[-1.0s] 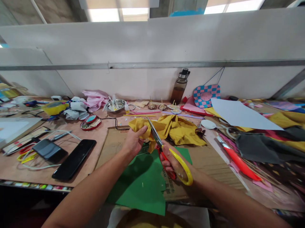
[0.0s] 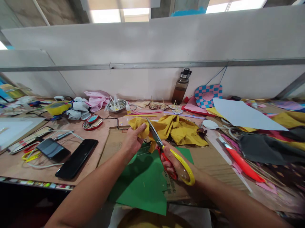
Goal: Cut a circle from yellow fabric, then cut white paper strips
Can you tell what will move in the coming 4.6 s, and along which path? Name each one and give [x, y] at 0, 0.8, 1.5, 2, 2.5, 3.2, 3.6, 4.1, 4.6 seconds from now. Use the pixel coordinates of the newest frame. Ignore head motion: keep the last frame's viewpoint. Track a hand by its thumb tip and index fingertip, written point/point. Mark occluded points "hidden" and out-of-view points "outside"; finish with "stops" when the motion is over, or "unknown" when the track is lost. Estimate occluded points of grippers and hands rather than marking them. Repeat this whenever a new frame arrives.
left hand: [147, 124]/[142, 123] [150, 127]/[145, 123] [147, 125]/[143, 123] [146, 124]/[142, 120] [148, 125]/[144, 121] [146, 125]/[144, 121] [141, 120]/[139, 118] [146, 121]/[150, 132] [143, 122]/[142, 122]

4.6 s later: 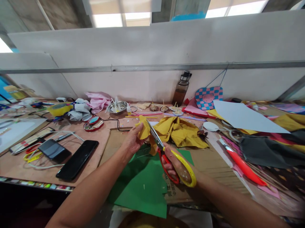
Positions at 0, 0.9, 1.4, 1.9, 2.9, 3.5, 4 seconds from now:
left hand: [143, 124]/[143, 124] [150, 127]/[143, 122] [150, 128]/[144, 124] [150, 128]/[144, 124] stops

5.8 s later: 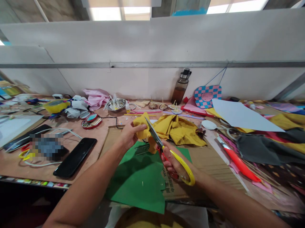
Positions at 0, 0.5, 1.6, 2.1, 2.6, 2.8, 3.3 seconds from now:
left hand: [149, 127]/[145, 122] [145, 122]/[143, 121] [149, 125]/[145, 122] [150, 126]/[146, 122] [146, 125]/[143, 121] [144, 121]/[141, 121] [151, 127]/[147, 126]

